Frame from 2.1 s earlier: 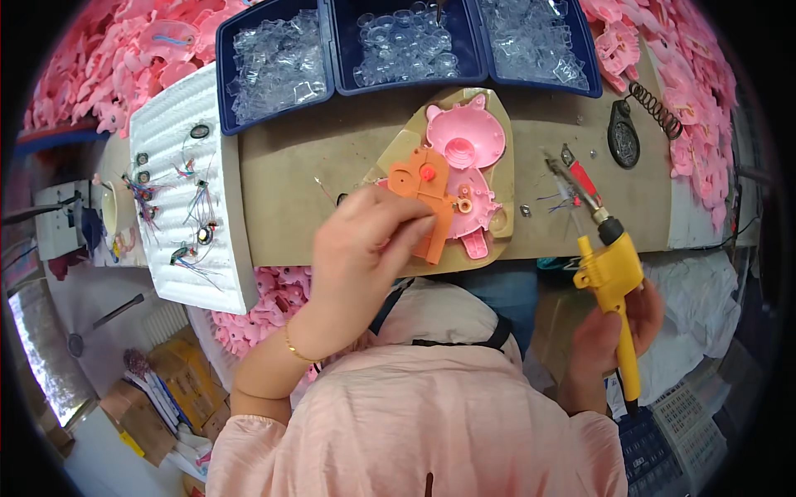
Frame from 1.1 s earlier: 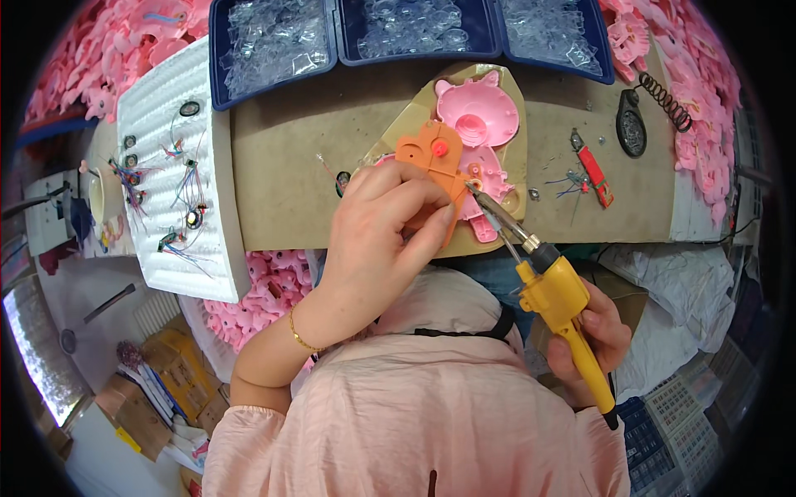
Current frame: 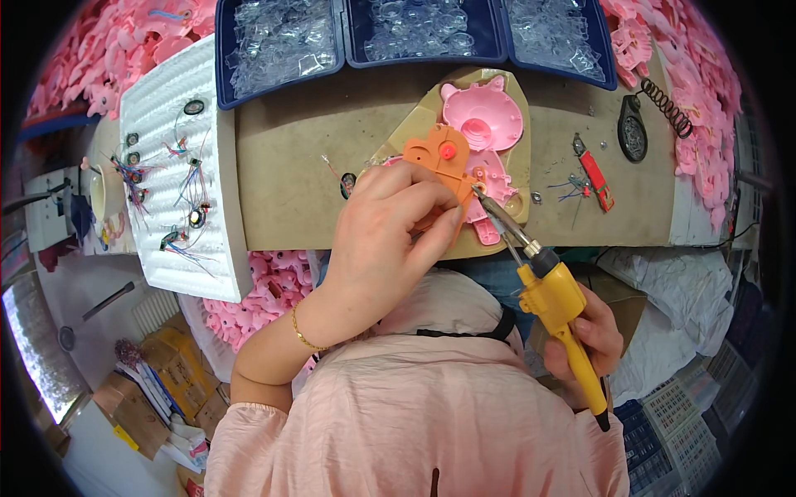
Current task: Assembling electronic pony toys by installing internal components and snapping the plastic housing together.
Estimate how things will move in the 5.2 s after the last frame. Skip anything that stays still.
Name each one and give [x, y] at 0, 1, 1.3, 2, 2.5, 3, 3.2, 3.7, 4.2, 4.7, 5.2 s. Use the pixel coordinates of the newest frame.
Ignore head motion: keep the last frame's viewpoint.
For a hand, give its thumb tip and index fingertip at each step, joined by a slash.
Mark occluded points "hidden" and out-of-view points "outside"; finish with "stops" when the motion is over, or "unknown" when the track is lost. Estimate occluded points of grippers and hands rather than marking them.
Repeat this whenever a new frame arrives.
yellow soldering iron: [553, 297] [728, 204] [696, 162] stops
orange gearbox module: [440, 168] [431, 175] [444, 181] [494, 91] [522, 145] [538, 186] [540, 185] [473, 218] [473, 218] [460, 219] [445, 246]
small round speaker with wire harness: [348, 185] [348, 185] [354, 166] [367, 125] [376, 100] [391, 114] [393, 116] [396, 115] [396, 115] [402, 99] [397, 107]
left hand: [447, 217]/[443, 209] [440, 218]/[430, 211] [367, 199]/[364, 185] [359, 119]/[355, 95] [381, 212]/[379, 182] [374, 233]/[372, 211] [380, 232]/[383, 198] [375, 243]/[385, 199] [369, 244]/[379, 195] [426, 134]/[416, 131] [441, 140]/[423, 126]
right hand: [538, 350]/[587, 311] [723, 222]/[733, 204] [651, 201]/[651, 190] [551, 99]/[555, 83] [418, 210]/[394, 184] [412, 203]/[416, 193] [411, 204]/[420, 197] [399, 187]/[389, 158] [402, 188]/[391, 156] [496, 240]/[504, 225] [441, 83]/[440, 65]

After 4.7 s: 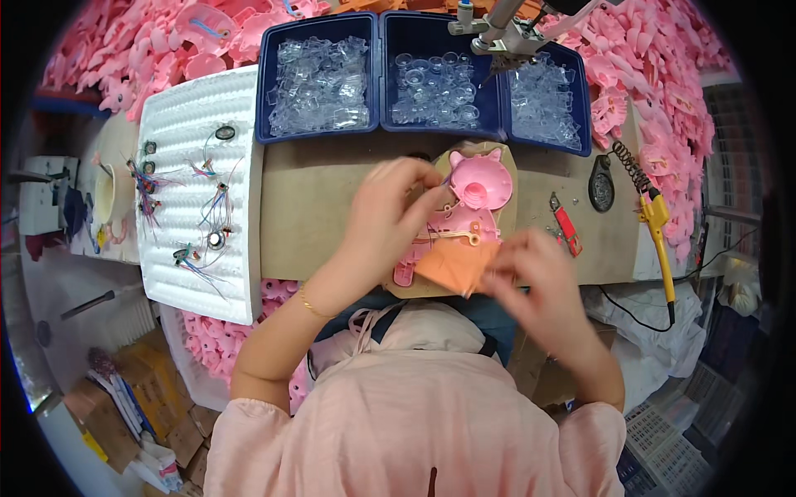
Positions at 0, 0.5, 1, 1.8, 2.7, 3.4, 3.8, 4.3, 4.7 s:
orange gearbox module: [458, 265] [447, 286] [447, 286] [447, 286] [447, 286] [447, 286] [445, 285] [454, 246] [452, 244]
small round speaker with wire harness: [419, 159] [415, 167] [411, 175] [415, 166] [409, 170] stops
left hand: [442, 195]/[434, 191] [455, 202]/[441, 188] [460, 221]/[467, 209] [444, 205]/[445, 188] [445, 217]/[448, 204] [458, 210]/[458, 200] [435, 203]/[431, 192] [398, 253]/[399, 228] [395, 275]/[408, 245]
right hand: [490, 283]/[497, 271] [465, 159]/[465, 144] [498, 241]/[501, 227] [481, 245]/[482, 236] [455, 238]/[453, 226] [458, 236]/[454, 223] [459, 314]/[472, 273] [480, 266]/[460, 220] [480, 272]/[473, 219]

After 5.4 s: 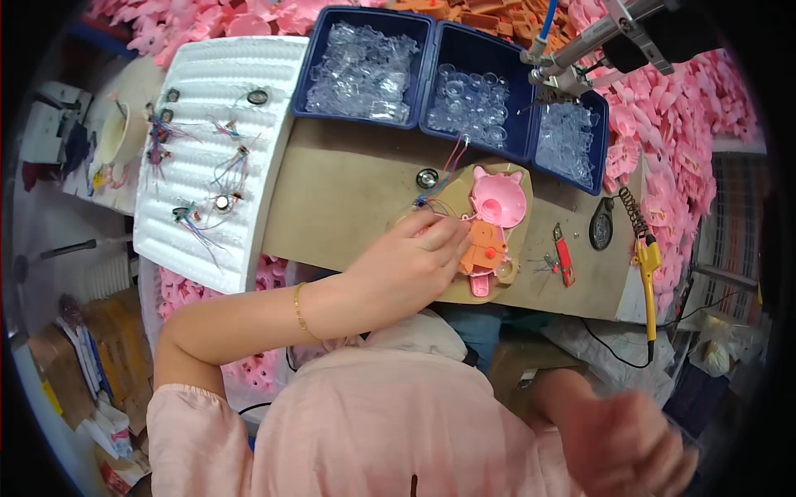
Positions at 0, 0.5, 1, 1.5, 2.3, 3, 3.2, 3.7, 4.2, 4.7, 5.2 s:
orange gearbox module: [476, 246] [475, 243] [475, 245] [459, 242] stops
small round speaker with wire harness: [428, 178] [428, 178] [428, 178] [428, 178] [497, 179] [494, 203] [491, 203] [484, 205] [492, 206] stops
left hand: [444, 269]/[464, 237] [443, 250]/[464, 224] [451, 261]/[476, 233] [418, 216]/[411, 195] [449, 214]/[445, 206] [446, 224]/[445, 215] [448, 226]/[449, 217] [451, 222]/[451, 215] [449, 218]/[449, 214] [439, 272]/[450, 245] [470, 270]/[486, 250]

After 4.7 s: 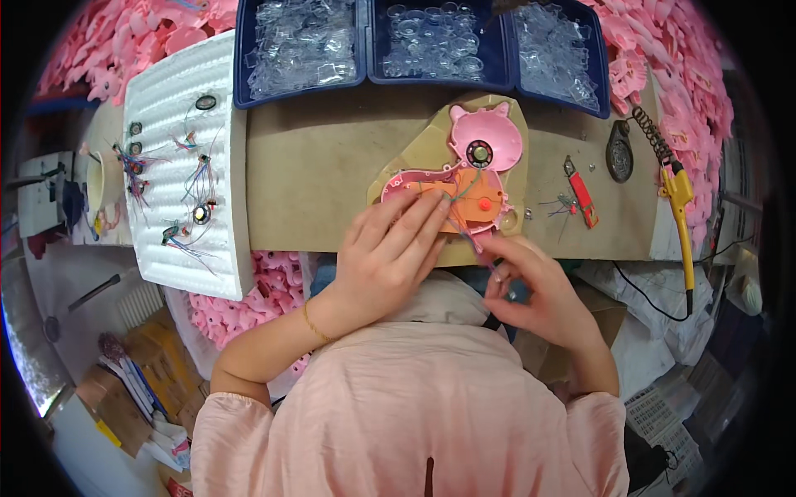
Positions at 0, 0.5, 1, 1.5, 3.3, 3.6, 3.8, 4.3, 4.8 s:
pink pony shell half with blue lever: hidden hidden hidden hidden hidden [135, 14] [135, 14] outside [115, 54]
left hand: [436, 238]/[442, 207] [471, 231]/[485, 206] [430, 239]/[448, 214] [432, 257]/[461, 231] [436, 272]/[452, 244] [445, 283]/[473, 251] [352, 170]/[369, 124] outside [129, 73]/[136, 60]
right hand: [494, 297]/[482, 246] [535, 239]/[528, 235] [499, 271]/[508, 270] [513, 206]/[515, 196] [510, 209]/[515, 196] [417, 90]/[411, 76] [418, 78]/[419, 57] [419, 72]/[424, 46] [412, 41]/[414, 41]

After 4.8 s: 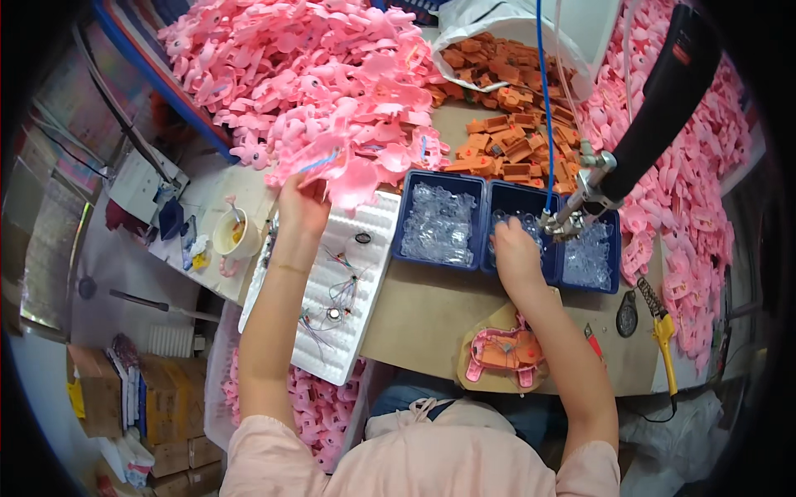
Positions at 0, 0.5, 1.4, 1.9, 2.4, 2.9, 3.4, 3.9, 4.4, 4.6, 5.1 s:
pink pony shell half with blue lever: [326, 164] [399, 308] [501, 313] [452, 362] [481, 321] [508, 334] [506, 338] [507, 339] [541, 344] [535, 334] [533, 338]
left hand: [302, 172]/[309, 165] [348, 297]/[371, 286] [469, 351]/[466, 311] [360, 328]/[410, 333] [456, 341]/[455, 321] [492, 362]/[485, 342] [493, 367]/[488, 346] [493, 368]/[490, 345] [509, 348]/[530, 332] [492, 356]/[497, 342] [492, 372]/[499, 353]
right hand: [500, 239]/[501, 238] [535, 304]/[531, 293] [534, 377]/[543, 343] [541, 346]/[532, 330] [505, 387]/[508, 379] [516, 370]/[516, 359] [504, 362]/[513, 353] [506, 363]/[513, 356] [527, 363]/[515, 324] [532, 353]/[521, 321] [529, 346]/[519, 327]

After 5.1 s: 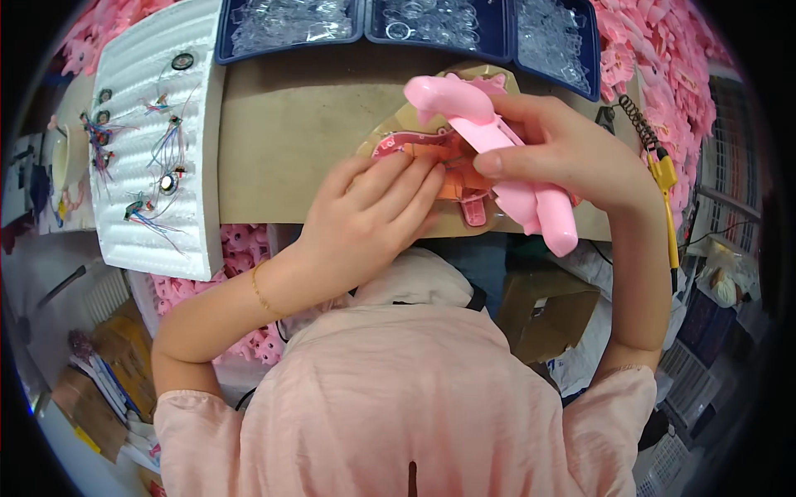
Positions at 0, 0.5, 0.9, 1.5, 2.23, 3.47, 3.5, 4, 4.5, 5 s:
pink pony shell half with blue lever: [498, 149] [498, 138] [448, 143] [444, 167] [470, 160] [472, 163] [476, 159] [480, 162] stops
left hand: [420, 210]/[427, 178] [417, 227]/[458, 192] [410, 229]/[448, 198] [368, 206]/[378, 174] [442, 208]/[486, 138] [467, 196]/[483, 148] [465, 198]/[482, 151] [488, 177]/[484, 115] [493, 178]/[486, 116] [478, 168]/[487, 112]
right hand: [484, 166]/[458, 132] [480, 150]/[469, 134] [458, 173]/[443, 114] [474, 214]/[433, 134] [503, 234]/[493, 220] [514, 50]/[505, 53] [568, 29]/[561, 24] unknown

